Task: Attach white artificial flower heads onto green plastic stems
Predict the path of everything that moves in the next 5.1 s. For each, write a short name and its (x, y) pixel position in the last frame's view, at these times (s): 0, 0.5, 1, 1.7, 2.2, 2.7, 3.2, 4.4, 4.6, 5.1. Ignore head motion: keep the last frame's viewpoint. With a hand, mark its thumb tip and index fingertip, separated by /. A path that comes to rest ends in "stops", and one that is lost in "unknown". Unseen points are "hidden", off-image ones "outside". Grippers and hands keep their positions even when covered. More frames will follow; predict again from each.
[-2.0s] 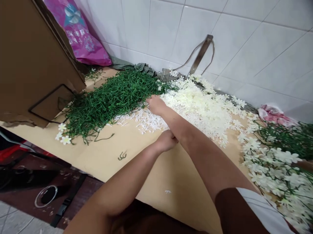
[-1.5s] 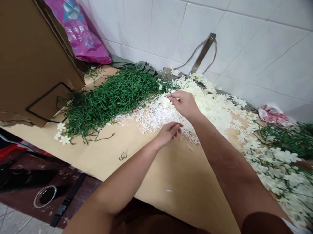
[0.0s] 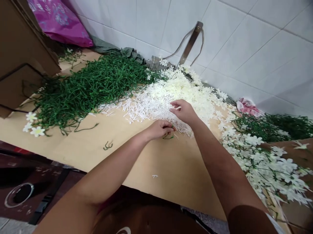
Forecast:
green plastic stem: (169, 136) (168, 136) (168, 136) (159, 136) (160, 135) (160, 136) stops
white artificial flower head: hidden hidden (175, 104) (182, 128) (176, 119) (175, 119) (173, 122) stops
left hand: (174, 130)/(176, 132) (172, 128)/(175, 132) (172, 128)/(174, 131) (174, 123)/(170, 125) (171, 123)/(169, 124) (170, 123)/(169, 125) (170, 124)/(169, 126) stops
right hand: (171, 110)/(170, 106) (183, 103)/(184, 104) (176, 104)/(173, 103) (174, 124)/(172, 124) (181, 121)/(181, 119) (182, 122)/(183, 118) (180, 121)/(182, 119) (179, 124)/(177, 126) (176, 124)/(173, 126) (173, 124)/(171, 125)

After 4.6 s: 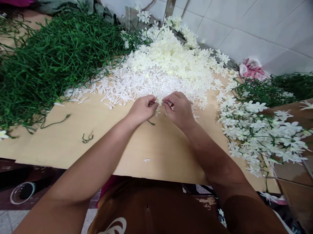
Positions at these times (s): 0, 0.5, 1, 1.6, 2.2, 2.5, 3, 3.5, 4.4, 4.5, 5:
green plastic stem: (150, 121) (150, 121) (149, 120) (149, 118) (148, 118) (149, 119) (148, 122) (145, 122) (169, 100) (168, 100) (125, 74)
white artificial flower head: (160, 103) (160, 102) (163, 102) (163, 101) (163, 101) (162, 102) (160, 105) (160, 108) (176, 96) (174, 101) (139, 74)
left hand: (158, 104)/(156, 107) (159, 105)/(157, 108) (163, 101)/(160, 105) (160, 99)/(160, 98) (159, 100)/(156, 101) (160, 102)/(157, 103) (162, 104)/(157, 106) (159, 108)/(156, 109) (166, 108)/(165, 101) (164, 104)/(163, 104) (132, 71)/(132, 71)
right hand: (165, 102)/(162, 104) (162, 102)/(160, 105) (162, 103)/(166, 102) (165, 104)/(166, 102) (164, 104)/(166, 102) (162, 104)/(166, 103) (158, 107)/(164, 107) (158, 109)/(163, 110) (174, 94)/(178, 97) (172, 96)/(176, 99) (167, 116)/(170, 114)

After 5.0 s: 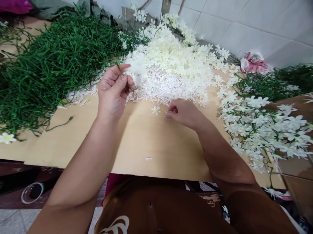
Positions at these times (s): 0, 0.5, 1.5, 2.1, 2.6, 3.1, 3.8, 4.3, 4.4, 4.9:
green plastic stem: (123, 75) (151, 107) (153, 105) (153, 106) (152, 103) (153, 103) (156, 104) stops
white artificial flower head: (136, 74) (139, 129) (137, 126) (137, 125) (141, 124) (142, 124) (138, 127) (140, 126) stops
white artificial flower head: (156, 110) (156, 110) (159, 105) (159, 101) (158, 100) (159, 102) (163, 104) (163, 103) (162, 103) (159, 108)
left hand: (129, 72)/(130, 72) (155, 114)/(155, 110) (159, 108)/(155, 109) (159, 102)/(156, 110) (161, 106)/(151, 109) (159, 107)/(150, 110) (157, 101)/(156, 111) (161, 106)/(156, 115) (161, 106)/(155, 115) (158, 110)/(153, 117)
right hand: (166, 115)/(169, 113) (168, 107)/(166, 108) (163, 105)/(161, 109) (161, 104)/(166, 104) (160, 105)/(164, 105) (160, 105)/(162, 107) (160, 103)/(165, 103) (163, 103)/(164, 101) (162, 104)/(164, 102) (155, 112)/(162, 110)

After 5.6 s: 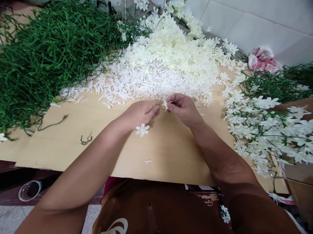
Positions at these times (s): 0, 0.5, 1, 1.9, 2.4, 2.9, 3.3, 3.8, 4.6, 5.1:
green plastic stem: (159, 105) (153, 110) (159, 103) (160, 106) hidden hidden hidden hidden hidden (161, 106)
white artificial flower head: (142, 130) (148, 130) (141, 128) (140, 130) (138, 130) (136, 130) (137, 131) (139, 133) (139, 126) (138, 127)
white artificial flower head: (165, 105) (165, 104) (165, 103) (164, 106) (163, 105) (162, 108) (162, 110) (160, 111) (162, 102) (163, 103)
left hand: (159, 107)/(156, 116) (157, 105)/(157, 108) (159, 106)/(158, 110) (161, 104)/(158, 113) (165, 102)/(157, 113) (165, 107)/(153, 116) (164, 108)/(154, 116) (162, 112)/(157, 117) (160, 103)/(156, 111) (161, 105)/(158, 113)
right hand: (162, 106)/(166, 104) (166, 105)/(167, 101) (165, 104)/(167, 103) (161, 108)/(166, 106) (163, 107)/(165, 108) (161, 109)/(162, 109) (159, 112)/(163, 110) (157, 114)/(165, 111) (161, 106)/(163, 104) (162, 104)/(164, 106)

